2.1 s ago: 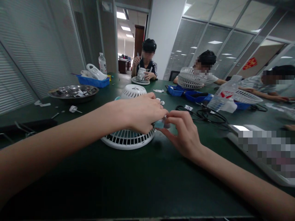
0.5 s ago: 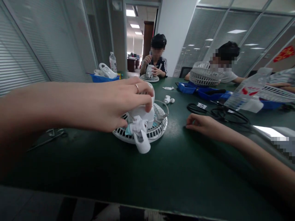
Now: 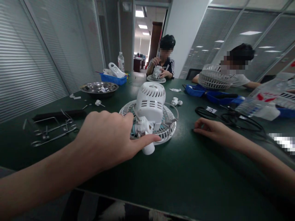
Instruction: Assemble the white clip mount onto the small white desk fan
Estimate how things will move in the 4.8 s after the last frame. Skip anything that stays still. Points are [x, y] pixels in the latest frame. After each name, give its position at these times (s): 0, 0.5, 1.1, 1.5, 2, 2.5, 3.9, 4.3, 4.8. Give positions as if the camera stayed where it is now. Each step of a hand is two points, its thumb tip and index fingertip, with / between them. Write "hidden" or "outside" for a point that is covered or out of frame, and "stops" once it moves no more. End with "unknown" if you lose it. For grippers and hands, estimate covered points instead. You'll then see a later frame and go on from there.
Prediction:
small white desk fan with mount bracket and teal knob: [149, 114] [145, 113] [144, 112] [145, 113] [148, 111] [157, 111] [157, 110] [160, 113] [159, 113]
small white plastic joint piece with knobs: [177, 102] [177, 102] [177, 102] [172, 103] [196, 124] [216, 132] [214, 129] stops
left hand: [153, 137]/[122, 134] [123, 109]/[121, 105] [121, 107]/[125, 101] [120, 106]/[123, 102] [124, 110]/[127, 105] [134, 110]/[136, 105] [143, 118]/[142, 133] [151, 130]/[152, 137] [153, 128]/[152, 142]
right hand: [194, 130]/[196, 130] [193, 129]/[193, 129] [185, 113]/[188, 114] [169, 104]/[168, 100] [194, 130]/[192, 115] [215, 137]/[210, 122] [161, 138]/[153, 123] [166, 135]/[162, 122] [163, 136]/[163, 128]

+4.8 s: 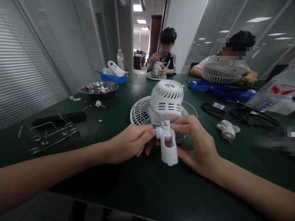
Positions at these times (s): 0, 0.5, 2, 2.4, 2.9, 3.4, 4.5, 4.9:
small white desk fan with mount bracket and teal knob: [164, 113] [163, 111] [162, 109] [161, 110] [162, 109] [162, 109] [162, 109] [162, 107]
left hand: [157, 131]/[156, 145] [156, 127]/[153, 137] [151, 119]/[150, 130] [151, 136]/[151, 125] [154, 135]/[152, 128] [152, 134]/[151, 127] [154, 134]/[151, 125] [152, 129]/[153, 132]
right hand: [168, 139]/[169, 130] [162, 156]/[164, 123] [161, 154]/[160, 126] [161, 153]/[161, 125] [161, 153]/[162, 125] [161, 153]/[160, 126] [162, 154]/[160, 127] [162, 151]/[160, 126]

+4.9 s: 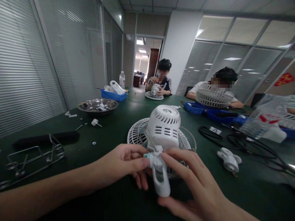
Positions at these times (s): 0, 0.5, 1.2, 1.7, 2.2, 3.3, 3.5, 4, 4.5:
left hand: [153, 162]/[153, 164] [152, 171]/[149, 156] [151, 160]/[152, 163] [153, 169]/[149, 156] [155, 167]/[153, 162] [151, 174]/[145, 154] [150, 173]/[145, 154] [152, 166]/[151, 153] [152, 172]/[152, 155]
right hand: [164, 193]/[162, 160] [162, 195]/[161, 160] [162, 193]/[160, 159] [164, 196]/[161, 161] [164, 195]/[167, 157] [165, 197]/[164, 168] [165, 197]/[163, 167] [170, 193]/[165, 164] [171, 191]/[160, 161]

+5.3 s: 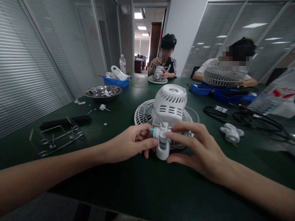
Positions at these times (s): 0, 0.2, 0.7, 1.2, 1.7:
left hand: [161, 144]/[158, 142] [169, 168]/[158, 140] [171, 166]/[157, 132] [167, 167]/[160, 127] [166, 163]/[158, 128]

